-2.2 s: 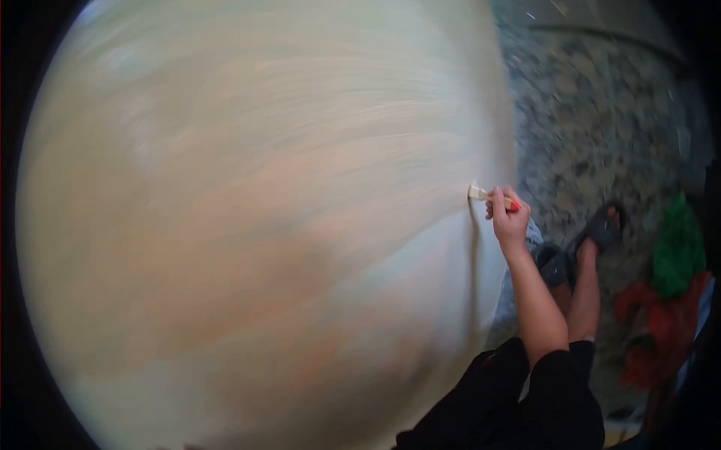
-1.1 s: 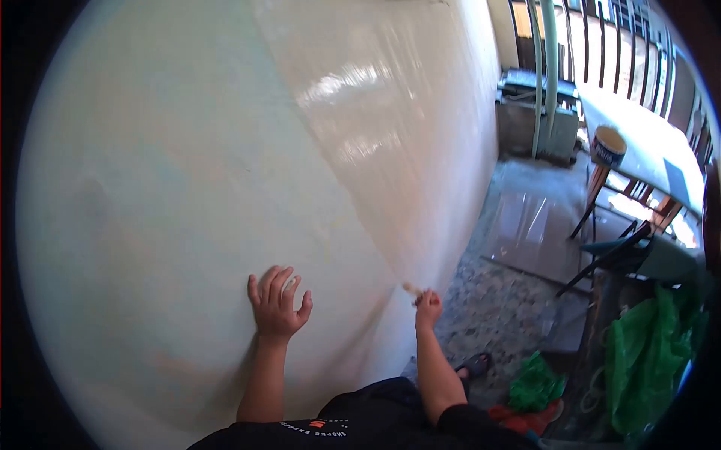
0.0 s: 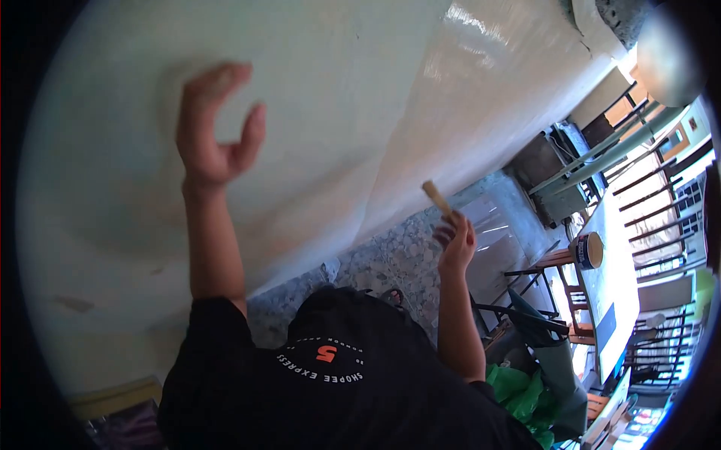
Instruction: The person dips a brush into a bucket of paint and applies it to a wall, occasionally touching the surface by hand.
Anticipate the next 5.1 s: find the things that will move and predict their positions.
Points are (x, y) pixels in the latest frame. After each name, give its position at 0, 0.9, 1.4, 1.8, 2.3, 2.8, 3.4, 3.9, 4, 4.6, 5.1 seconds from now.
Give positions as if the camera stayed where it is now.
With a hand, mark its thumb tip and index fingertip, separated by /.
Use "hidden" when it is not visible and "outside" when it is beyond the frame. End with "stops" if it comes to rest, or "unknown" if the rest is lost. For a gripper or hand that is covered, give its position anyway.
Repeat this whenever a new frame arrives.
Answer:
wooden paintbrush with red tip: (445, 209) (452, 240) (454, 251) (462, 265) (471, 261) (497, 210) (548, 222) (562, 199) (564, 197) (608, 231) (612, 254)

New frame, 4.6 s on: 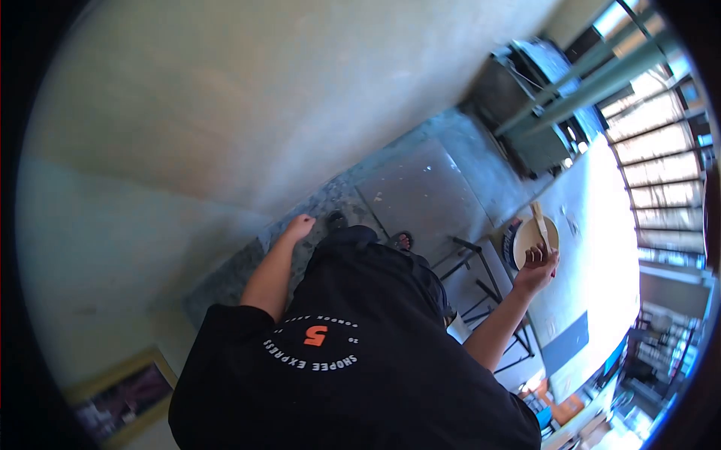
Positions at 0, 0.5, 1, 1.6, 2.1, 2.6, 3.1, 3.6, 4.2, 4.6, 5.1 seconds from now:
wooden paintbrush with red tip: (544, 233) (558, 270) (553, 244) (556, 251) (544, 254) (530, 257) (533, 242) (534, 254) (538, 259) (530, 264) (527, 251)
left hand: (314, 220)/(312, 222) (309, 238)/(306, 244) (314, 237)/(313, 241) (320, 236)/(319, 240) (324, 231)/(322, 233) (323, 235)/(321, 240) stops
right hand: (558, 254)/(550, 247) (570, 272)/(562, 273) (557, 247)/(557, 245) (557, 250)/(558, 250) (547, 254)/(546, 257) (536, 253)/(533, 256) (538, 241)/(537, 242) (538, 254)/(537, 255) (545, 262)/(542, 263) (537, 261)/(534, 266) (531, 250)/(531, 250)

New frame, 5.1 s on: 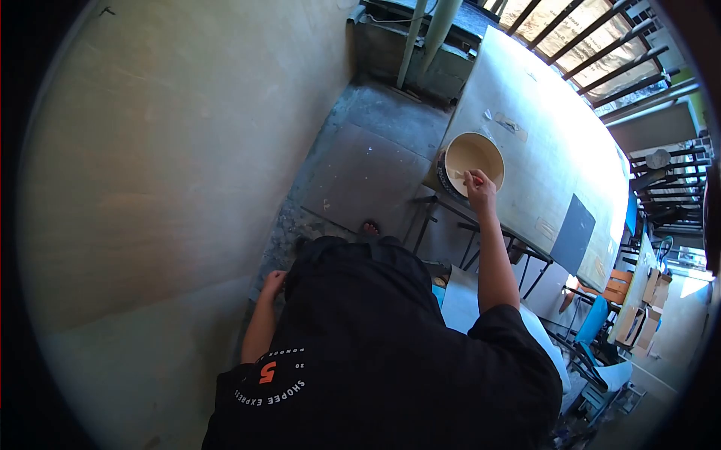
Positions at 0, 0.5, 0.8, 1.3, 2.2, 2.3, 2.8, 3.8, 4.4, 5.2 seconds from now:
wooden paintbrush with red tip: (465, 177) (501, 168) (488, 177) (492, 172) (486, 175) (485, 173) (480, 172) (464, 155) (471, 160) (485, 159)
left hand: (285, 271)/(286, 274) (287, 269)/(287, 271) (288, 264)/(289, 268) (290, 266)/(292, 270) (292, 267)/(294, 270) (292, 268)/(294, 272) (285, 267)/(285, 270) (268, 240)/(270, 244) (268, 239)/(269, 244) (282, 254)/(282, 258)
right hand: (468, 174)/(469, 174) (520, 175)/(513, 175) (505, 184)/(499, 184) (507, 180)/(503, 177) (499, 182)/(494, 180) (500, 183)/(495, 181) (494, 179)/(489, 178) (465, 155)/(469, 153) (474, 157)/(476, 157) (492, 161)/(491, 160)

